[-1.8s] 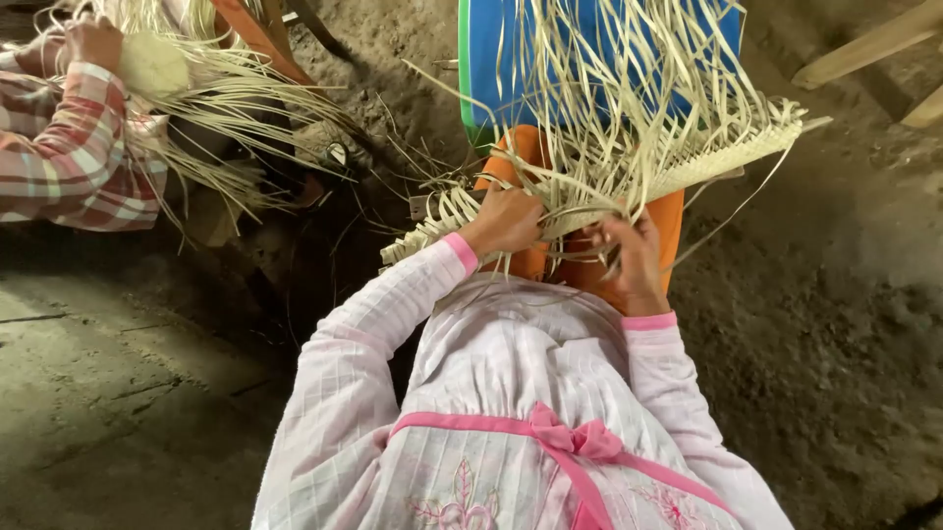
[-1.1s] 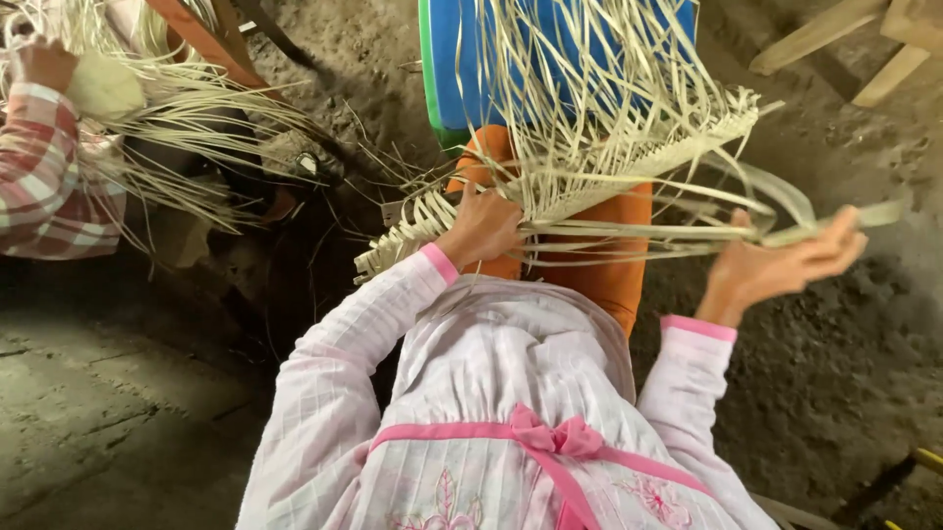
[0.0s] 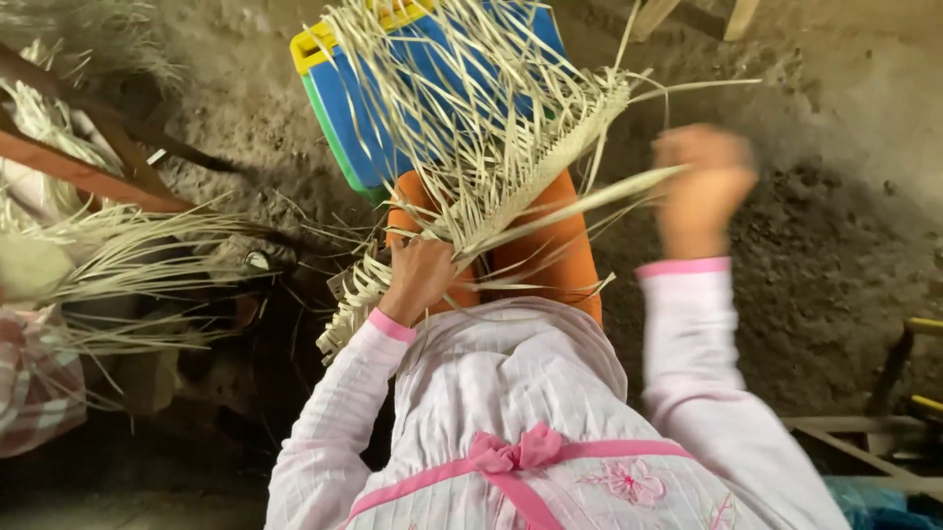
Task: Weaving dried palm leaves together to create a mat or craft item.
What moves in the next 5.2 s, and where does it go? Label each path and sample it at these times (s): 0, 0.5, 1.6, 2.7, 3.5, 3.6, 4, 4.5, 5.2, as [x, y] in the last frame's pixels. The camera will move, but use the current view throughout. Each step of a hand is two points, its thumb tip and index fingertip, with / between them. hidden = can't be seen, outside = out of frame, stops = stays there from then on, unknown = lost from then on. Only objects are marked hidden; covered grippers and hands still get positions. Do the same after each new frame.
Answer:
partly woven palm leaf mat: [498, 199] [494, 192] [474, 213] [480, 209] [461, 217] [464, 217] [465, 215] [441, 228] [463, 225]
right hand: [698, 144]/[684, 154] [813, 272]/[859, 237] [454, 288]/[451, 280] [452, 262]/[442, 257] [437, 273]/[443, 265] [439, 273]/[449, 267] [443, 276]/[455, 268] [439, 277]/[445, 252] [445, 268]/[440, 262]

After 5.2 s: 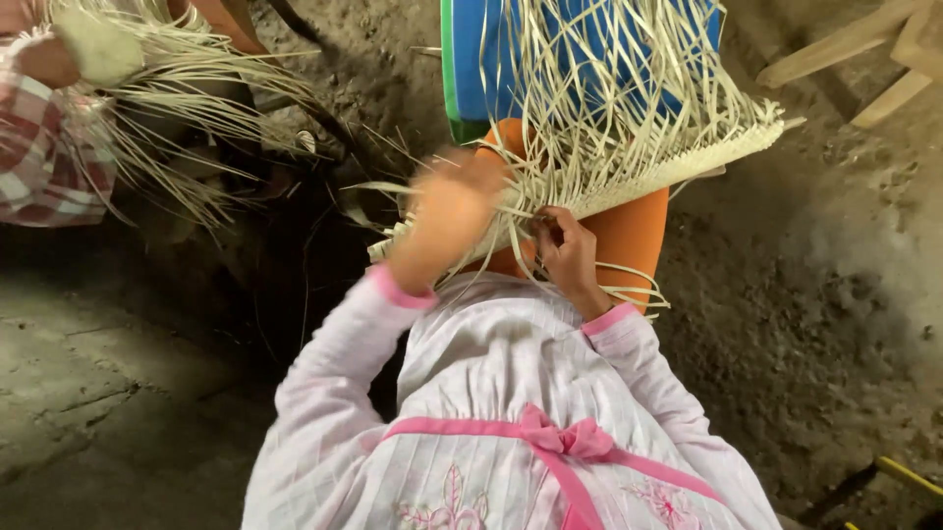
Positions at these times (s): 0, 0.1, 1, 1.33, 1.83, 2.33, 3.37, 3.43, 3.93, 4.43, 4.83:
left hand: [472, 165]/[478, 181] [524, 185]/[517, 181] [538, 209]/[540, 208] [551, 229]/[548, 221] [459, 169]/[455, 151] [307, 107]/[289, 62] [514, 204]/[503, 194] [513, 207]/[502, 197] [518, 201]/[507, 198] [516, 202]/[507, 198] [492, 197]/[495, 206]
right hand: [538, 221]/[537, 214] [536, 221]/[537, 214] [545, 229]/[555, 215] [545, 229]/[544, 226] [544, 225]/[539, 226] [552, 227]/[562, 223] [584, 218]/[566, 216] [584, 224]/[568, 217] [581, 231]/[558, 214] [583, 233]/[559, 218] [587, 239]/[601, 238]

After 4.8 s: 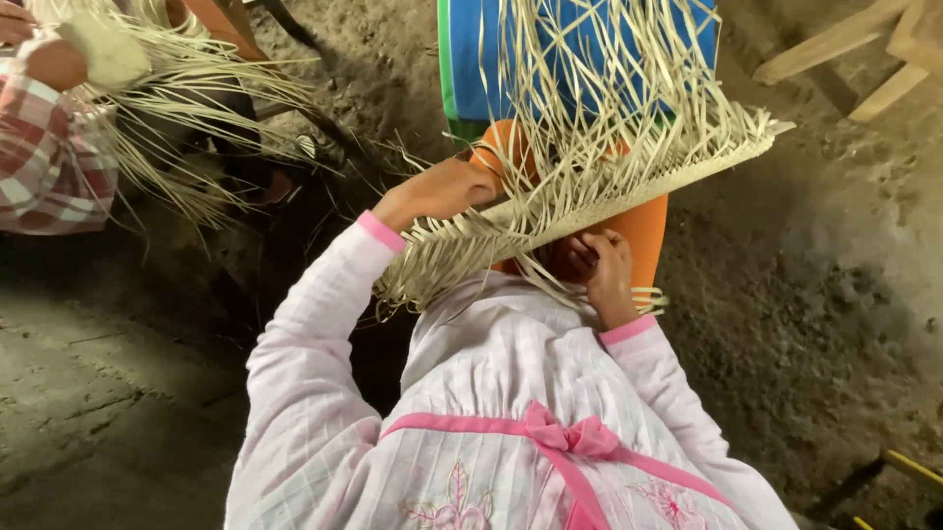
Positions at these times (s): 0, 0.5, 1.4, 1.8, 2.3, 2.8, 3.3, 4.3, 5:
partly woven palm leaf mat: [579, 199] [587, 195] [595, 184] [590, 183] [596, 184] stops
left hand: [491, 194]/[494, 203] [508, 217]/[491, 230] [481, 214]/[482, 222] [483, 209]/[476, 222] [506, 212]/[489, 220] [511, 220]/[495, 223] [503, 237]/[477, 236] [510, 218]/[488, 231] [507, 220]/[490, 229]
right hand: [586, 236]/[601, 234] [525, 221]/[522, 217] [508, 203]/[518, 200] [498, 240]/[494, 244] [510, 230]/[507, 233] [505, 236]/[509, 237] [593, 182]/[593, 185] [506, 244]/[512, 243] [521, 240]/[520, 242]

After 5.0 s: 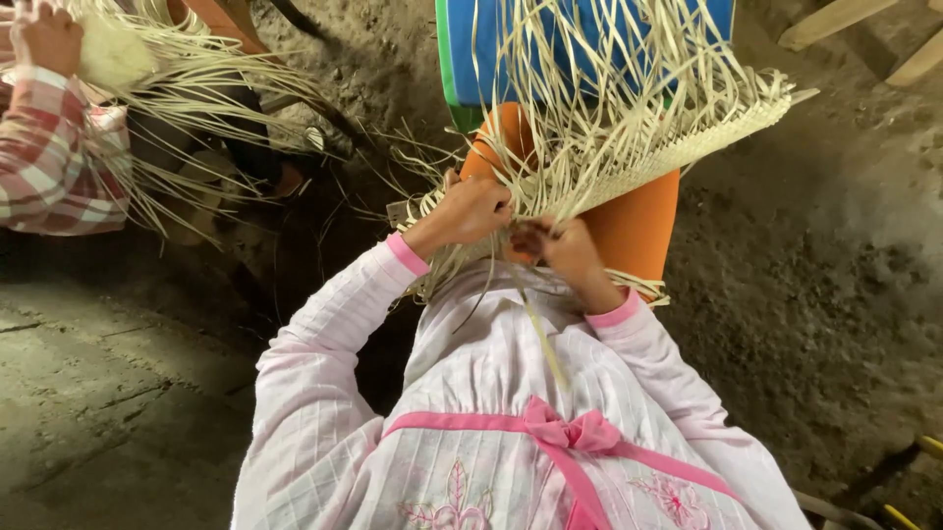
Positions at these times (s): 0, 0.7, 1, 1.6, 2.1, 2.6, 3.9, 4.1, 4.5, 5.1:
right hand: [519, 228]/[519, 229] [516, 229]/[520, 233] [572, 174]/[574, 180] [524, 214]/[537, 222] [512, 234]/[524, 236] [530, 225]/[540, 218] [530, 206]/[540, 227] [529, 200]/[543, 234] [530, 203]/[545, 227] [540, 217]/[549, 222]

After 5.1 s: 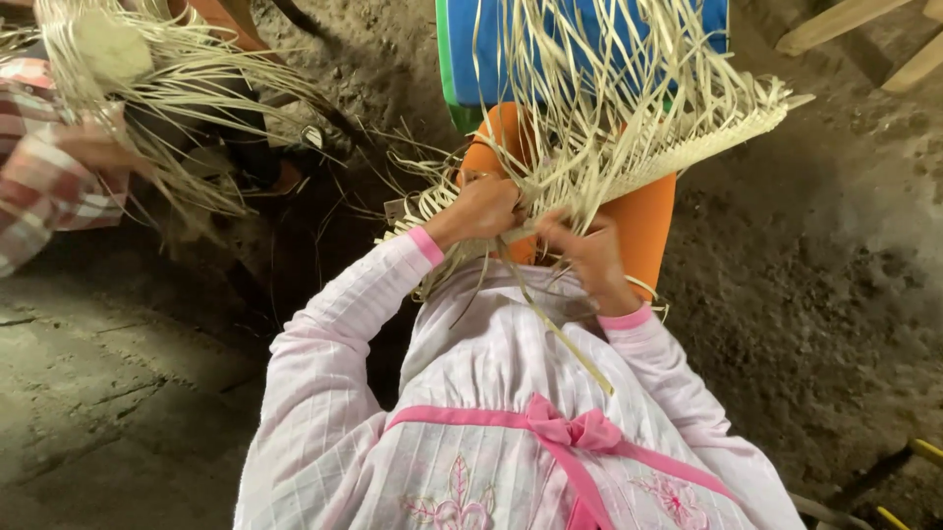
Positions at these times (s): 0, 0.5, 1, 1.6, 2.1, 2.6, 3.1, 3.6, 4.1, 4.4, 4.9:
partly woven palm leaf mat: [592, 174] [595, 172] [594, 170] [592, 170] [591, 169] [593, 168] [588, 166] [588, 164] [643, 160] [643, 150] [604, 143]
left hand: [519, 214]/[501, 221] [519, 212]/[498, 221] [516, 228]/[502, 224] [518, 215]/[494, 219] [520, 220]/[508, 225] [520, 210]/[504, 216] [525, 210]/[513, 214] [518, 211]/[513, 215] [530, 206]/[521, 209] [548, 196]/[537, 206] [577, 142]/[556, 141]
right hand: [539, 217]/[547, 222] [520, 228]/[524, 239] [559, 190]/[570, 199] [536, 210]/[539, 210] [533, 204]/[539, 198] [535, 195]/[544, 193] [521, 234]/[533, 230] [687, 233]/[678, 216] outside outside [660, 214]/[658, 197]

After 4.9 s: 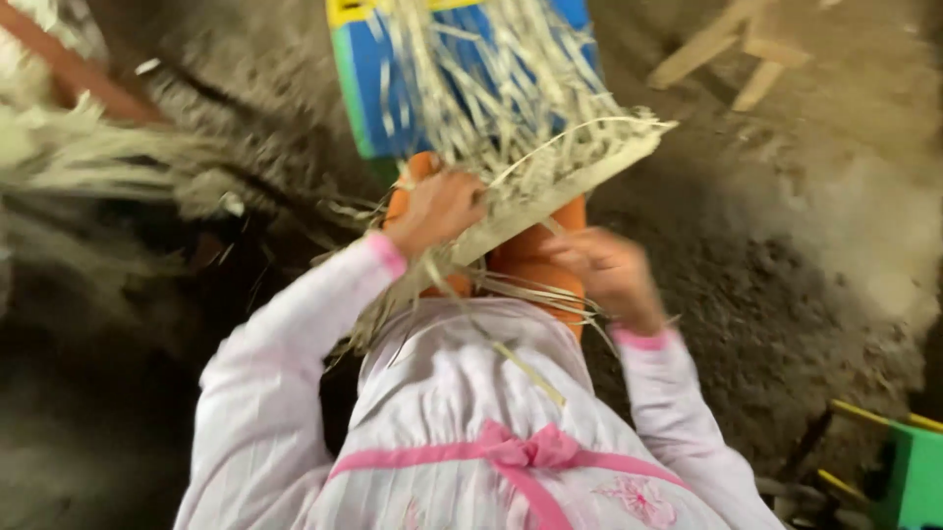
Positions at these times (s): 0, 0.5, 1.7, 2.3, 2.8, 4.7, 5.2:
partly woven palm leaf mat: [508, 203] [489, 214] [490, 226] [480, 226] [476, 228] [479, 234] [484, 233]
left hand: [485, 205]/[468, 206] [472, 75]/[454, 50] [433, 253]/[440, 247] [439, 253]/[424, 262] [293, 148]/[292, 158] unknown
right hand: [562, 257]/[557, 243] [448, 289]/[443, 291] [460, 261]/[452, 255] [442, 268]/[437, 275] [451, 278]/[451, 275] [454, 265]/[455, 253] [445, 284]/[439, 272]

